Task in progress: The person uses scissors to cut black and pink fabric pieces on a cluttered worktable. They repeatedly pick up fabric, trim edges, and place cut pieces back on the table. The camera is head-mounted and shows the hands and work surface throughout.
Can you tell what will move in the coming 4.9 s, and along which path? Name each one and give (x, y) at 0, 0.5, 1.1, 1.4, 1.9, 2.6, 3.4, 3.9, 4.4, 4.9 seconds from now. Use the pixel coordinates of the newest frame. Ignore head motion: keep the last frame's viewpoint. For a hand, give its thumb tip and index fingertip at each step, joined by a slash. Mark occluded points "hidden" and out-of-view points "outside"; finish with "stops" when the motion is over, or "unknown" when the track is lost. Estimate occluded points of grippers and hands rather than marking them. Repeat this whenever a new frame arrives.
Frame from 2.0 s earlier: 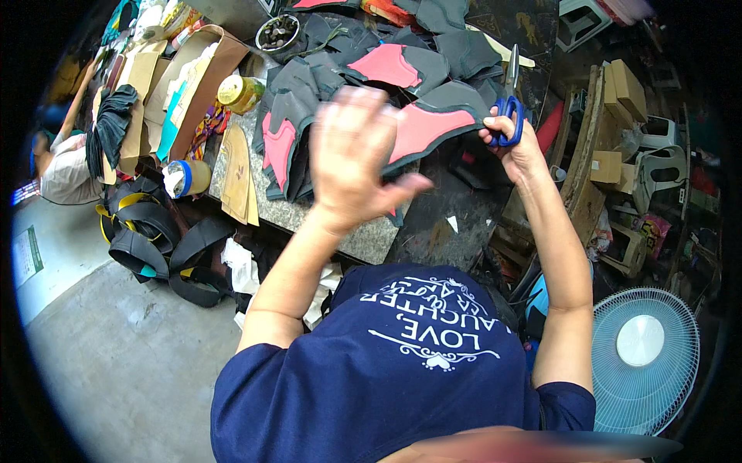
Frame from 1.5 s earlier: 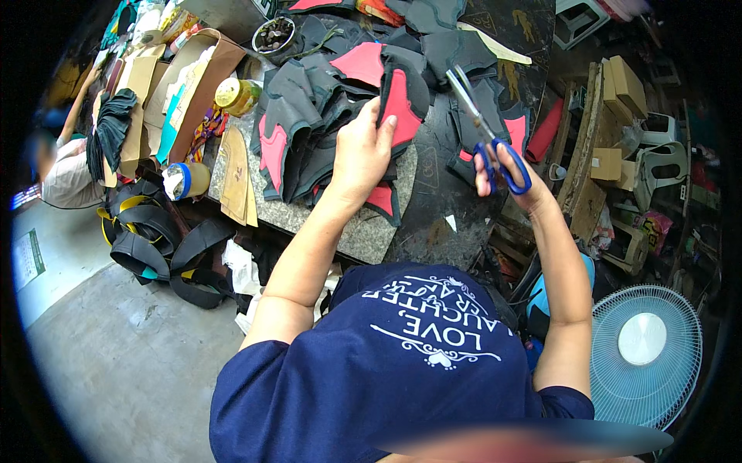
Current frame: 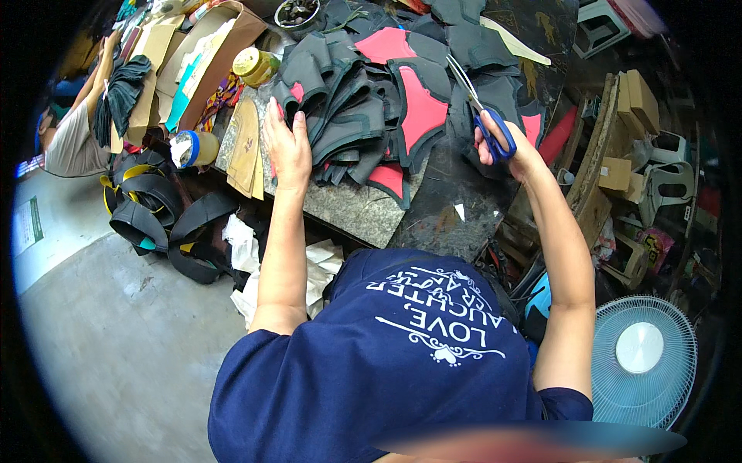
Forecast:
blue-handled scissors: (479, 110) (488, 108) (520, 127) (535, 134) (505, 193) (504, 205) (529, 185) (549, 187) (519, 160) (472, 73)
black and pink fabric piece: (420, 106) (420, 106) (480, 125) (477, 137) (447, 185) (435, 184) (291, 77) (279, 70) (275, 76) (272, 94)
left hand: (302, 115)/(271, 100) (310, 106)/(253, 91) (470, 138)/(474, 95) (491, 188)/(498, 145) (473, 160)/(471, 152) (459, 161)/(460, 153) (322, 88)/(276, 56) (295, 74)/(262, 58) (292, 67)/(256, 56) (438, 79)/(418, 45)
right hand: (480, 112)/(478, 139) (485, 112)/(483, 136) (511, 138)/(499, 146) (503, 158)/(513, 142) (501, 214)/(501, 221) (500, 226)/(509, 232) (520, 198)/(519, 209) (540, 192)/(536, 204) (515, 169)/(507, 186) (477, 72)/(467, 105)

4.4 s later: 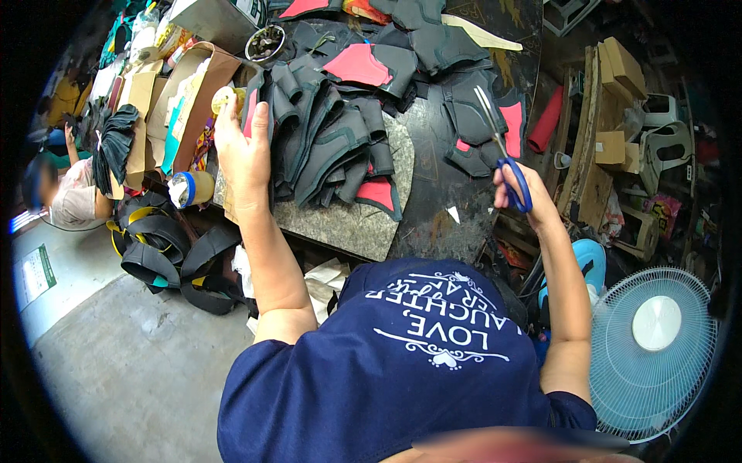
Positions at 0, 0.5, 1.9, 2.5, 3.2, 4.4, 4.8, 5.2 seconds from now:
blue-handled scissors: (503, 153) (441, 75) (447, 44) (497, 157) (497, 176) (504, 183) (541, 164) (511, 181)
black and pink fabric piece: (252, 112) (251, 131) (251, 131) (251, 131) (251, 131) hidden hidden hidden
black and pink fabric piece: (369, 66) (367, 55) (396, 55) (430, 141) (425, 156) (313, 146) (279, 99) (266, 115)
left hand: (265, 102)/(232, 95) (410, 87)/(384, 56) (410, 80)/(397, 53) (442, 106)/(442, 96) (441, 119)/(442, 112) (282, 117)/(275, 105) (300, 94)/(258, 74) (271, 101)/(231, 86)
right hand: (500, 163)/(496, 181) (446, 73)/(442, 108) (424, 67)/(446, 64) (501, 182)/(492, 183) (492, 204)/(503, 210) (502, 204)/(492, 207) (532, 172)/(528, 179) (504, 194)/(523, 188)

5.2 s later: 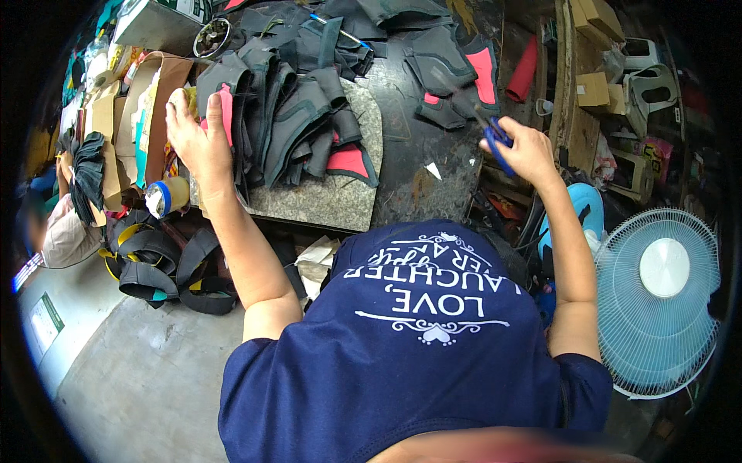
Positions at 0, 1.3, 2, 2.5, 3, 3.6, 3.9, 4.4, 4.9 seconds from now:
blue-handled scissors: (489, 130) (498, 135) (490, 158) (480, 154) (476, 171) (460, 166) (459, 164) (434, 142) (425, 115)
black and pink fabric piece: (223, 106) (220, 128) stops
black and pink fabric piece: (438, 111) (438, 111) (381, 88) (366, 105) (352, 123) (336, 136) (339, 138) (328, 126) (337, 125)
black and pink fabric piece: (480, 79) (480, 79) (456, 70) (433, 67) (410, 99) (380, 100) (393, 107) (382, 75) (373, 115)
left hand: (221, 92)/(181, 88) (422, 110)/(414, 85) (352, 101)/(335, 90) (356, 129)/(349, 120) (334, 146)/(336, 135) (303, 156)/(303, 146) (323, 162)/(310, 131) (330, 139)/(319, 124) (320, 121)/(316, 115)
right hand: (484, 143)/(504, 136) (492, 148)/(500, 160) (516, 177)/(484, 198) (501, 162)/(473, 194) (484, 192)/(491, 210) (485, 186)/(473, 204) (491, 178)/(474, 205) (462, 153)/(449, 181) (458, 115)/(441, 159)

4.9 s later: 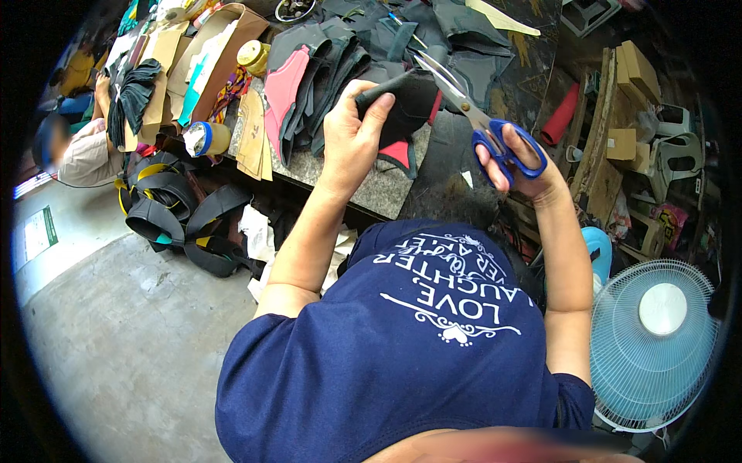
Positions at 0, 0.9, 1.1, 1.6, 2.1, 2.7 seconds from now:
blue-handled scissors: (478, 118) (492, 114) (494, 160) (494, 174) (494, 176) (515, 151)
black and pink fabric piece: (403, 104) (448, 164) (425, 163) (422, 161) (418, 162) (322, 72)
black and pink fabric piece: (436, 104) (409, 79) stops
left hand: (389, 97)/(386, 93) (460, 143)/(453, 116) (442, 127)/(442, 120) (436, 125)/(440, 118) (432, 126)/(436, 120) (323, 47)/(285, 23)
right hand: (506, 123)/(483, 160) (474, 159)/(473, 138) (498, 185)/(491, 188) (495, 196)/(504, 203) (491, 199)/(503, 202) (508, 164)/(507, 178)

